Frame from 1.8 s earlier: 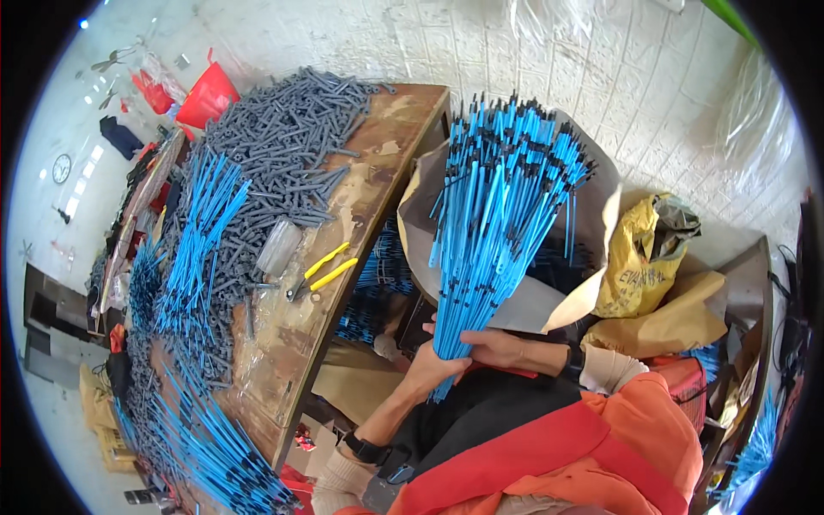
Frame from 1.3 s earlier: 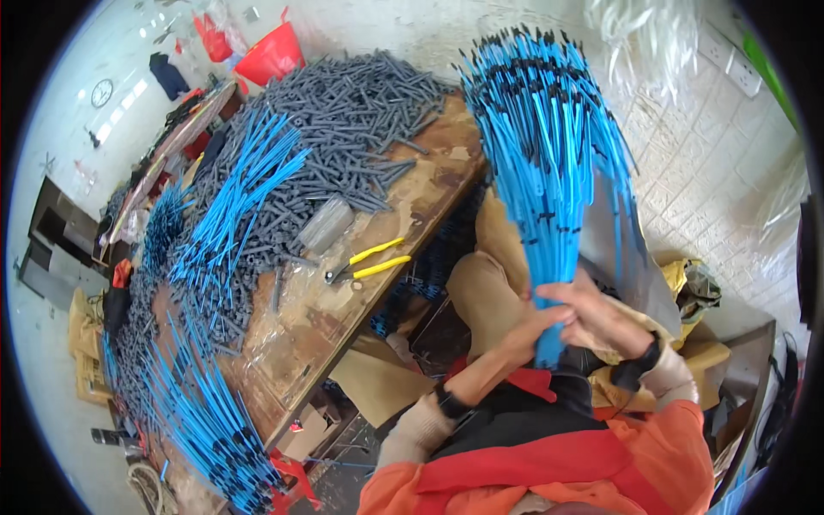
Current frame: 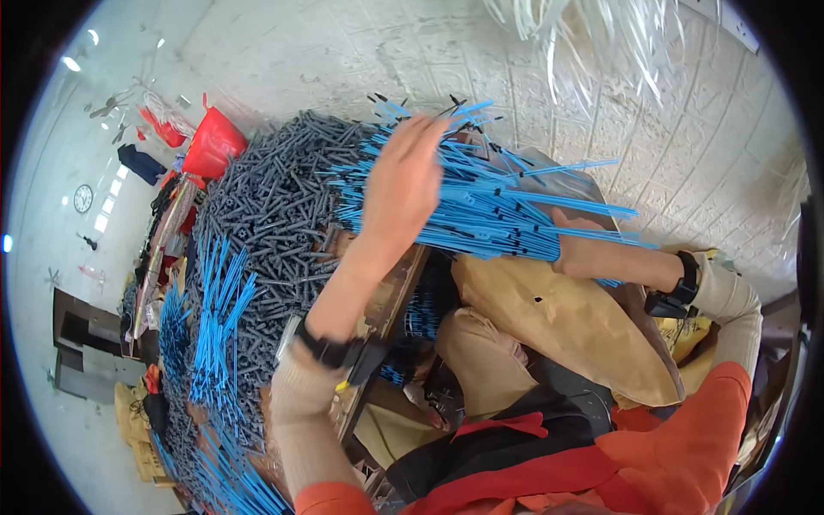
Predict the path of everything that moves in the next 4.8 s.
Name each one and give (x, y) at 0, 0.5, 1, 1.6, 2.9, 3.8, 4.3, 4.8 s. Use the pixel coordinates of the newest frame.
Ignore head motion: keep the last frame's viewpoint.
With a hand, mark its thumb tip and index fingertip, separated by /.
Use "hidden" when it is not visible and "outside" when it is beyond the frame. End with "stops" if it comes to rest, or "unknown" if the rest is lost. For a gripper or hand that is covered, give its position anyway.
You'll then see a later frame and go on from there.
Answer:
bundle of blue rods with black tips: (470, 206) (467, 213) (453, 162) (415, 131) (411, 158) (406, 158) (406, 158) (404, 147)
large brown paper sack with white lining: (573, 315) (573, 315) (573, 315) (573, 315) (573, 315) (548, 309) (548, 300) (548, 300)
left hand: (432, 160)/(444, 123) (481, 136)/(462, 120) (301, 144)/(311, 134) (369, 232)/(365, 209) (399, 234)/(398, 214) (531, 313)/(540, 305) (396, 243)/(402, 232) (380, 215)/(380, 200)
right hand: (560, 262)/(553, 226) (560, 245)/(556, 230) (568, 212)/(541, 181) (495, 146)/(485, 135) (533, 189)/(512, 162) (560, 313)/(555, 310) (473, 234)/(458, 216) (414, 182)/(386, 162)

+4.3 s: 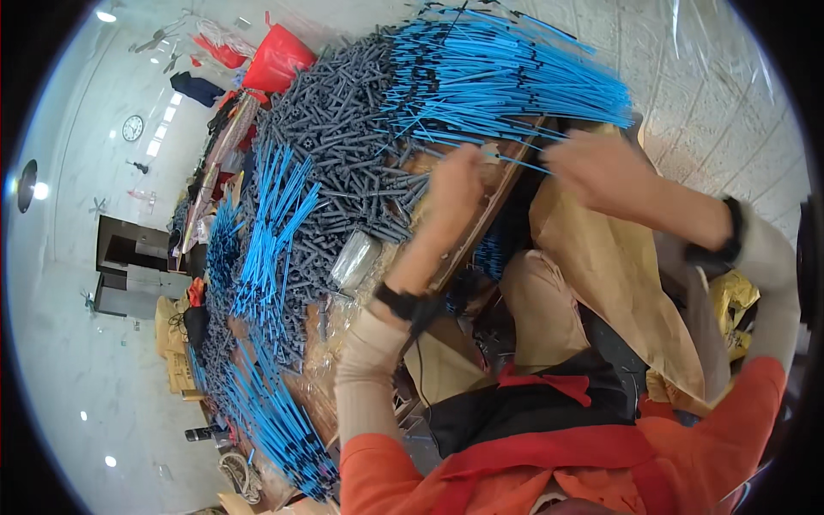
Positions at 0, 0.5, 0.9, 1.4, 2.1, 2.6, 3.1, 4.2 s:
large brown paper sack with white lining: (618, 277) (618, 277) (618, 277) (618, 277) (618, 277) (608, 279) (611, 323) (589, 312)
left hand: (481, 168)/(489, 158) (463, 138)/(463, 123) (418, 131)/(413, 122) (373, 126)/(380, 129) (540, 196)/(570, 171) (570, 296)/(579, 293) (578, 313)/(596, 311) (573, 301)/(594, 304)
right hand: (567, 174)/(555, 151) (502, 109)/(474, 83) (493, 127)/(464, 99) (494, 128)/(464, 109) (562, 110)/(554, 93) (612, 307)/(597, 300) (551, 163)/(558, 157) (589, 244)/(592, 238)

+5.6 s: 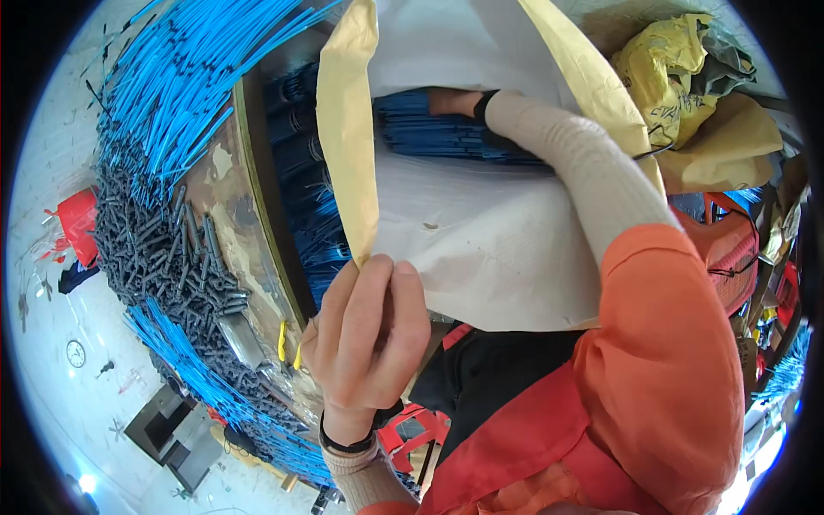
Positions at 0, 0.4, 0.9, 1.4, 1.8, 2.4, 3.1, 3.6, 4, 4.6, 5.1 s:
bundle of blue rods with black tips: hidden hidden hidden hidden hidden hidden (530, 137) (516, 135) (517, 174) (493, 169) (497, 168)
large brown paper sack with white lining: (476, 187) (489, 185) (491, 191) (486, 186) (475, 178) (476, 186) (523, 193) (516, 210) stops
left hand: (380, 278)/(407, 268) (398, 285)/(419, 269) (399, 283)/(423, 269) (402, 290)/(425, 275) (396, 295)/(423, 279) (399, 290)/(421, 284) (406, 310)/(428, 297) (431, 194)/(417, 161) (433, 196)/(425, 179) (437, 186)/(432, 165) (437, 164)/(434, 149)
right hand: (429, 111)/(429, 103) (447, 140)/(447, 133) (438, 153)/(432, 133) (441, 151)/(420, 123) (439, 151)/(414, 131) (429, 137)/(407, 121) (454, 150)/(431, 116) (451, 173)/(431, 148) (459, 176)/(439, 160) (429, 154)/(428, 159) (435, 139)/(415, 122)

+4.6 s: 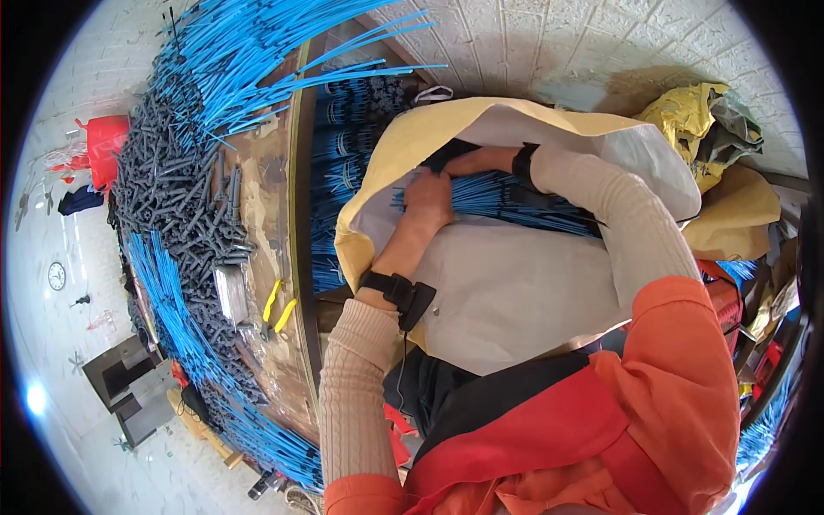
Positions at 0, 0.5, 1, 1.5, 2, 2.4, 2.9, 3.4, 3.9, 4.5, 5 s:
bundle of blue rods with black tips: (496, 197) (500, 195) (531, 208) (510, 186) (521, 181) (501, 261) (369, 95) (365, 120) (421, 114) (349, 135) (240, 80)
left hand: (442, 200)/(442, 180) (446, 180)/(447, 167) (438, 208)/(439, 193) (451, 181)/(452, 178) (378, 223)/(380, 200) (394, 333)/(369, 322) (439, 317)/(419, 296) (453, 311)/(439, 293) (445, 336)/(428, 316) (434, 335)/(421, 319) (445, 302)/(430, 269)
right hand: (441, 173)/(439, 177) (450, 158)/(436, 139) (473, 184)/(462, 170) (457, 158)/(449, 151) (513, 108)/(510, 112) (346, 357)/(365, 341) (471, 501)/(486, 488) unknown

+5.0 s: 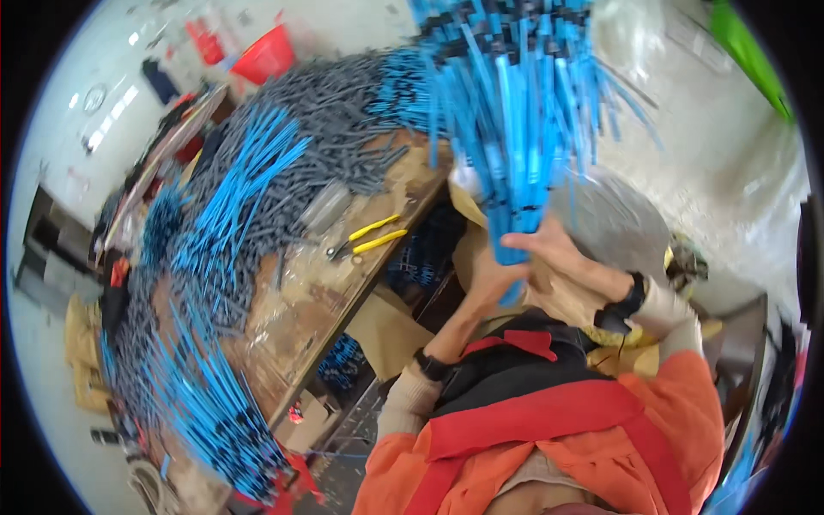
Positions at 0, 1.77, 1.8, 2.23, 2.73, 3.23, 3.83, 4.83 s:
bundle of blue rods with black tips: (512, 109) (424, 123) (424, 125) (424, 126) (407, 118) (375, 107) (424, 129) (424, 129)
large brown paper sack with white lining: (592, 245) (592, 245) (592, 245) (592, 245) (592, 245) (592, 245) (592, 245) (557, 232)
left hand: (528, 264)/(523, 246) (528, 161)/(531, 162) (526, 167)/(530, 167) (385, 139)/(389, 154) (377, 114)/(383, 139) (371, 128)/(374, 135) (344, 149)/(343, 151) (493, 233)/(503, 224)
right hand: (504, 244)/(504, 211) (487, 154)/(475, 122) (489, 154)/(478, 122) (484, 153)/(475, 120) (470, 146)/(462, 115) (466, 139)/(460, 92) (570, 259)/(557, 238) (566, 254)/(564, 254)

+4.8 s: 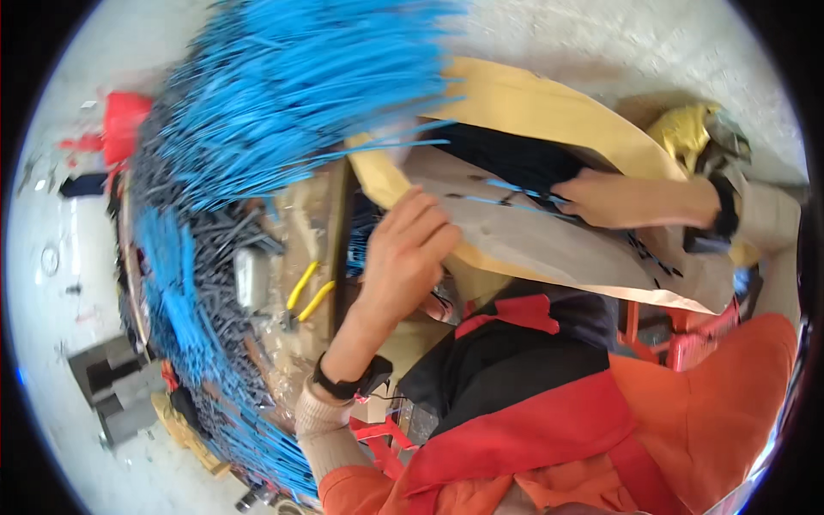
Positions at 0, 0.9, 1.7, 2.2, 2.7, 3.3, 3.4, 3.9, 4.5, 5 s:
large brown paper sack with white lining: (541, 193) (500, 242) (500, 242) (500, 242) (500, 242) (484, 203) (491, 187) (490, 172) (478, 177) (477, 184)
small handful of blue rods: (528, 196) (195, 71) hidden hidden hidden hidden hidden hidden hidden hidden
few loose blue rods: hidden hidden (231, 189) (146, 72) hidden hidden hidden hidden hidden hidden
left hand: (438, 251)/(446, 237) (332, 236)/(305, 204) (169, 229)/(180, 216) (201, 241)/(202, 222) (448, 237)/(461, 214) (447, 287)/(449, 280) (449, 282)/(454, 277) (459, 282)/(476, 283) (466, 277)/(484, 277) (470, 280)/(486, 279)
right hand: (563, 208)/(560, 200) (182, 93)/(196, 87) (235, 138)/(267, 138) (157, 59)/(183, 39) (468, 142)/(493, 145) (521, 163)/(518, 158) (499, 150)/(498, 145) (473, 137)/(470, 128) (482, 148)/(476, 134) (486, 168)/(481, 159)

